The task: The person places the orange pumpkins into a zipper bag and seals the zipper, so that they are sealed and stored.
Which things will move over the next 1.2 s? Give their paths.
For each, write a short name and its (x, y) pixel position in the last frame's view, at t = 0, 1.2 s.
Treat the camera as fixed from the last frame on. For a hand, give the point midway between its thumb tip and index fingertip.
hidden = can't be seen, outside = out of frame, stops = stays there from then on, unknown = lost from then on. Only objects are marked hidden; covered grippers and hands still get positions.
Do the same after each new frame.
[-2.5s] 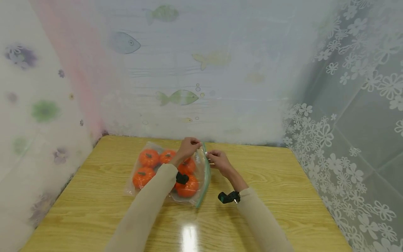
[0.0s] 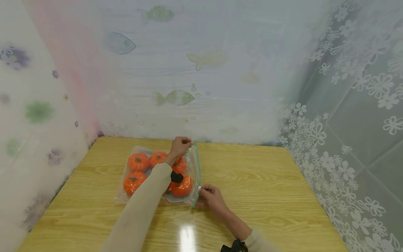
left hand: (191, 143) (183, 137)

